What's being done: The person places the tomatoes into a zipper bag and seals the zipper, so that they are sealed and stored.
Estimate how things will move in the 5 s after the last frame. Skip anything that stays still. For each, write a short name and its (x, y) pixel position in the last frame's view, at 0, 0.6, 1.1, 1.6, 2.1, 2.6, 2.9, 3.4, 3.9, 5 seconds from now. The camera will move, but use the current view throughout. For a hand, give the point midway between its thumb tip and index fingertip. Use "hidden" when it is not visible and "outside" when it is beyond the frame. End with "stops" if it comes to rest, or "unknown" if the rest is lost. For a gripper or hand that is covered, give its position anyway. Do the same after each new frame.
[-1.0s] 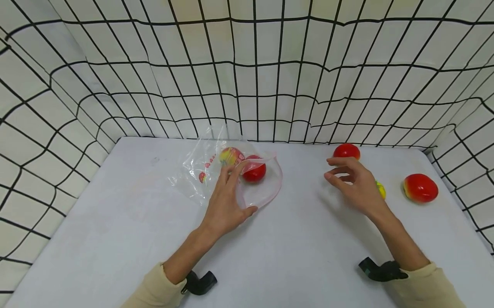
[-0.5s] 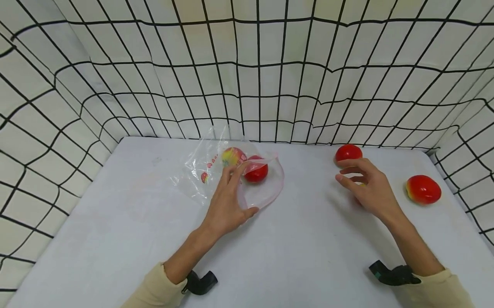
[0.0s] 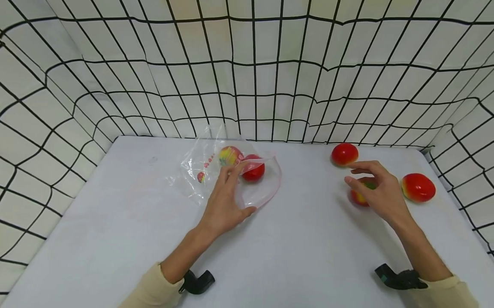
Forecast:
yellow-red tomato with green stem: (365, 192) (365, 192) (365, 192) (366, 193) (364, 193) (357, 193) (353, 189) (347, 185) (333, 185) (313, 187)
right hand: (338, 172) (349, 173) (354, 176) (352, 186) (351, 190) (346, 191) (342, 189) (339, 186) (326, 186) (307, 188)

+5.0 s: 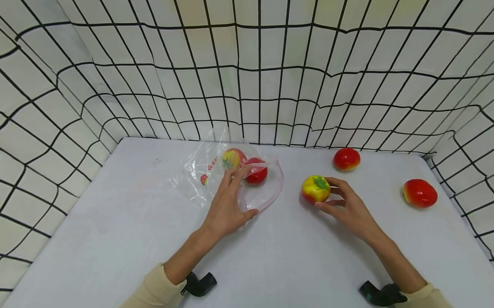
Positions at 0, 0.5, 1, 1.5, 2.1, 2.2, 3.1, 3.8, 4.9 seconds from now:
yellow-red tomato with green stem: (316, 190) (306, 188) (301, 186) (294, 185) (285, 185) (283, 185) (277, 184) (273, 179) (266, 178)
red tomato: (255, 171) (255, 171) (255, 171) (255, 171) (255, 171) (255, 171) (255, 171) (254, 167) (249, 161)
right hand: (310, 191) (300, 190) (294, 189) (288, 187) (279, 187) (278, 187) (272, 186) (269, 181) (264, 183)

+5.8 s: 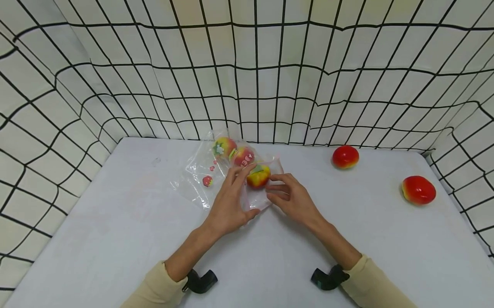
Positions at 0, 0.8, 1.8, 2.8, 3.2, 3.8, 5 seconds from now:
right hand: (258, 188) (275, 182) (307, 166) (329, 159) (334, 157) (339, 154) (330, 161)

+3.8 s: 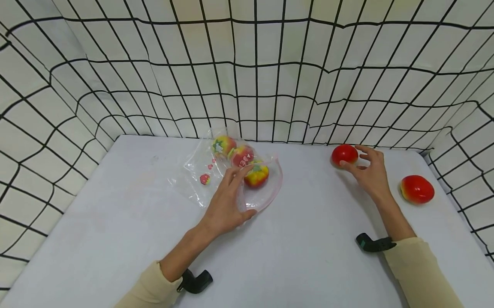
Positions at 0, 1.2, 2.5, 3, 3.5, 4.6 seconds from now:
red tomato: (344, 157) (337, 162) (301, 175) (287, 182) (274, 190) (265, 190)
right hand: (338, 154) (330, 160) (295, 174) (282, 183) (269, 190) (260, 191)

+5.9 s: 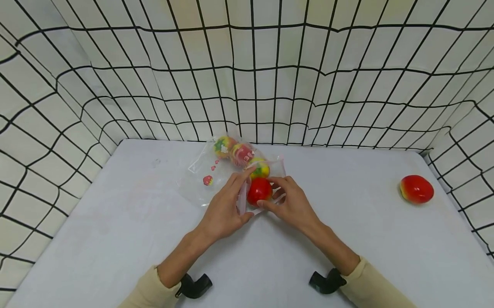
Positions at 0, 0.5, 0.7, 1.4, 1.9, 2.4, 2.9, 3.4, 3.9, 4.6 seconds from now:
red tomato: (259, 192) (255, 193) (251, 195) (243, 193) (240, 189) stops
right hand: (254, 193) (253, 194) (250, 195) (246, 193) (251, 191) (264, 187) (281, 180) (293, 176) (305, 172) (325, 171)

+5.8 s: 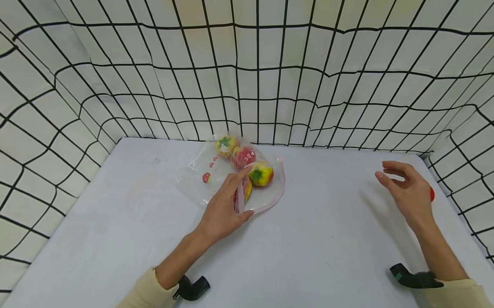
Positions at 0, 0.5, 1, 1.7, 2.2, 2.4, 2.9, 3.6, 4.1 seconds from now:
red tomato: (419, 192) (419, 192) (419, 192) (419, 192) (419, 193) (416, 192) (410, 190) (390, 186) (374, 181)
right hand: (369, 170) (381, 170) (396, 170) (411, 174) (412, 181) (410, 183) (401, 185) (382, 183) (366, 179)

